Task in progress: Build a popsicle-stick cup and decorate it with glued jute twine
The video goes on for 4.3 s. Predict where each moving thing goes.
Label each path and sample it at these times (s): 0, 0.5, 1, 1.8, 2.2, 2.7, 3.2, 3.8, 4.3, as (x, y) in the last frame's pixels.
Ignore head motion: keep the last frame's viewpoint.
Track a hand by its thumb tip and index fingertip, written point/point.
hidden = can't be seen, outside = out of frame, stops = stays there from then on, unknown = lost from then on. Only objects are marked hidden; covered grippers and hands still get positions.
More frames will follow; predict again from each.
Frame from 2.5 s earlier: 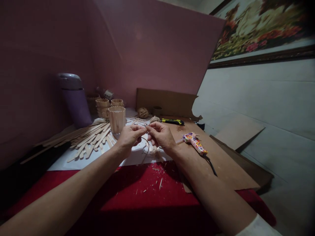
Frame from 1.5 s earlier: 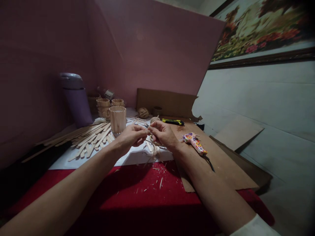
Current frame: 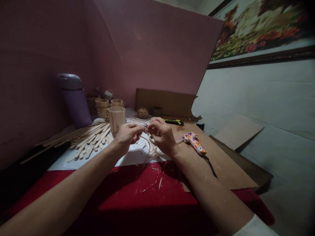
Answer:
left hand: (147, 129)/(142, 133) (147, 130)/(142, 134) (147, 129)/(144, 131) (151, 131)/(148, 133) (150, 129)/(146, 132) (151, 133)/(146, 136) (149, 126)/(144, 130) (148, 128)/(143, 132) (143, 126)/(137, 130)

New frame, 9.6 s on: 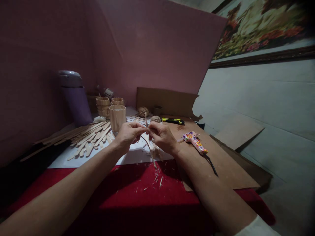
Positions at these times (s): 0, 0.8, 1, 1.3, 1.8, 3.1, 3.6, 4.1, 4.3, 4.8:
left hand: (150, 130)/(146, 131) (152, 129)/(148, 131) (153, 128)/(146, 132) (153, 129)/(145, 133) (153, 131)/(147, 135) (145, 125)/(139, 130) (142, 125)/(138, 129) (151, 129)/(144, 134) (147, 128)/(142, 132) (147, 129)/(144, 132)
right hand: (146, 131)/(149, 136) (148, 125)/(150, 130) (148, 126)/(150, 131) (150, 127)/(150, 132) (147, 125)/(150, 128) (145, 129)/(147, 132) (146, 129)/(148, 134) (149, 126)/(149, 129) (148, 123)/(151, 128) (147, 132)/(147, 135)

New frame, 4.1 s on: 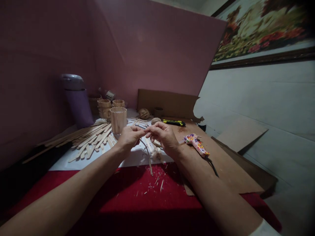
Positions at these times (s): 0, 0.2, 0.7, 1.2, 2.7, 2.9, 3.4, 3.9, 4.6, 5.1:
length of jute twine: (145, 139) (145, 139) (145, 139) (147, 139) (149, 141) (148, 140) (149, 139) (148, 139) (149, 137) (152, 134)
right hand: (150, 128)/(150, 131) (149, 126)/(152, 130) (148, 134)/(148, 137) (149, 130)/(150, 133) (161, 118)/(156, 120) (152, 126)/(153, 129) (151, 130)/(151, 133) (148, 130)/(148, 135) (147, 126)/(150, 130) (151, 126)/(154, 130)

